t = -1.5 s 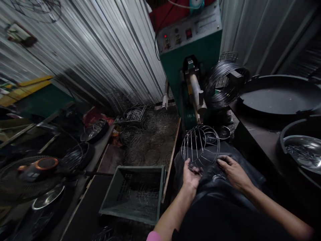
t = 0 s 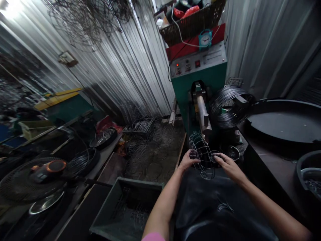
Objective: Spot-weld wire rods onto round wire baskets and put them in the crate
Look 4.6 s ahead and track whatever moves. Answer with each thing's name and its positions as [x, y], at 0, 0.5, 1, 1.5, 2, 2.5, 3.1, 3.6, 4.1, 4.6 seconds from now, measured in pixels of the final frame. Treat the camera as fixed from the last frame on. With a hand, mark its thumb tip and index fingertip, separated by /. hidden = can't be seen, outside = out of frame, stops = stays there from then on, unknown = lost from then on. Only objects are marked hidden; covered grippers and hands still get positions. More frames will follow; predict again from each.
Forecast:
round wire basket: [202, 155] [205, 156] [204, 161] [197, 159] [196, 157] [197, 155] [191, 153] [193, 155] [199, 159] [204, 156]
metal file with dark handle: hidden hidden hidden hidden hidden [282, 212] [247, 183] [256, 190] hidden hidden
left hand: [201, 161]/[197, 153] [206, 162]/[201, 155] [206, 167]/[200, 161] [199, 166]/[192, 162] [200, 165]/[192, 161] [199, 164]/[194, 162] [196, 162]/[192, 162] [195, 163]/[190, 161] [197, 162]/[192, 157] [202, 158]/[198, 151]
right hand: [214, 157]/[211, 157] [212, 155]/[212, 149] [217, 159]/[210, 154] [265, 200]/[266, 187] unknown

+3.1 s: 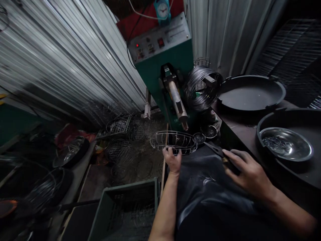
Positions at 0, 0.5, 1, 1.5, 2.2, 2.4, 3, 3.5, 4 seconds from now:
round wire basket: [174, 143] [175, 145] [182, 146] [186, 143] [189, 140] stops
metal file with dark handle: [224, 158] [231, 161] hidden hidden hidden hidden hidden hidden hidden
left hand: [179, 151]/[176, 152] [179, 151]/[174, 151] [181, 150]/[175, 147] [185, 145]/[181, 139] [188, 142]/[182, 135] [188, 144]/[183, 137] [186, 141]/[183, 136] [185, 137]/[185, 138] [183, 136]/[186, 138]

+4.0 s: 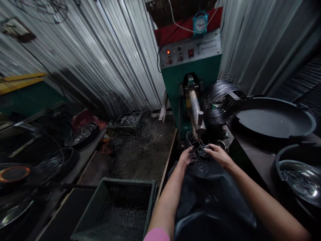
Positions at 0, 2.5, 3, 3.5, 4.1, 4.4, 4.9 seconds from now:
round wire basket: [199, 151] [199, 159] [195, 157] [195, 162] [202, 170] [203, 173] [198, 176]
metal file with dark handle: hidden hidden hidden hidden [239, 191] [235, 186] [225, 182]
left hand: [192, 146]/[194, 148] [201, 162]/[193, 153] [194, 162]/[188, 155] [193, 169]/[192, 161] [201, 179]/[204, 170] [202, 182]/[204, 175] [194, 184]/[198, 177]

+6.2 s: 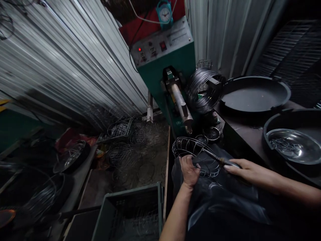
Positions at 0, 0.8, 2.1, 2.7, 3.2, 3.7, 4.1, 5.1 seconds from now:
round wire basket: [196, 157] [197, 155] [194, 145] [193, 141] [193, 144] [192, 141] [194, 144] [194, 145]
metal file with dark handle: [220, 160] [218, 151] hidden hidden hidden hidden hidden hidden
left hand: [194, 164]/[193, 157] [196, 165]/[196, 156] [195, 150]/[189, 142] [195, 147]/[188, 137] [194, 150]/[189, 142] [195, 148]/[188, 141] [196, 147]/[188, 141] [194, 143]/[187, 141]
right hand: [222, 166]/[224, 171] [224, 160]/[225, 159] [230, 151]/[226, 149] [196, 137]/[196, 138] [199, 141]/[199, 143] [198, 138]/[197, 139] [197, 137]/[198, 138] [199, 141]/[200, 143]

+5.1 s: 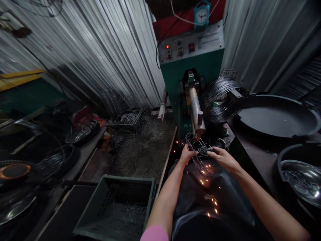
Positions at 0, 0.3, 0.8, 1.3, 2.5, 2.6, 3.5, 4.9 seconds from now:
left hand: [199, 152]/[192, 148] [199, 152]/[193, 148] [198, 153]/[193, 145] [196, 150]/[193, 147] [193, 144]/[194, 148] unknown
right hand: [206, 152]/[207, 154] [209, 156]/[209, 157] [209, 155]/[208, 158] [205, 150]/[205, 152] [204, 148]/[204, 150] [203, 147]/[203, 149] [206, 153]/[206, 154] [206, 151]/[206, 153]

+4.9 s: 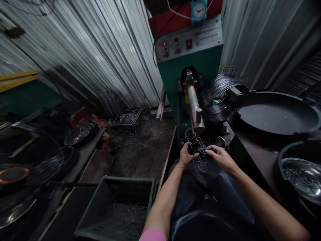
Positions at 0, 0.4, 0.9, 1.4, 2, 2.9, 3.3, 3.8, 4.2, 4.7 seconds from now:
round wire basket: [198, 150] [197, 151] [196, 151] [197, 151] [198, 153] [198, 157] [181, 154] [176, 155] [192, 152] [196, 149]
left hand: [199, 154]/[192, 144] [198, 157]/[191, 144] [197, 152]/[190, 144] [197, 150]/[191, 143] [197, 151]/[192, 145] [196, 157]/[190, 150] [179, 154]/[177, 154] [172, 156]/[171, 157] [190, 152]/[185, 148] [193, 147]/[191, 145]
right hand: [205, 150]/[205, 153] [208, 157]/[208, 158] [202, 144]/[202, 146] [206, 150]/[207, 152] [207, 153]/[207, 155] [222, 172]/[221, 171] [229, 180]/[229, 176] [225, 179]/[225, 176] [226, 177]/[226, 175] [227, 176]/[226, 174]

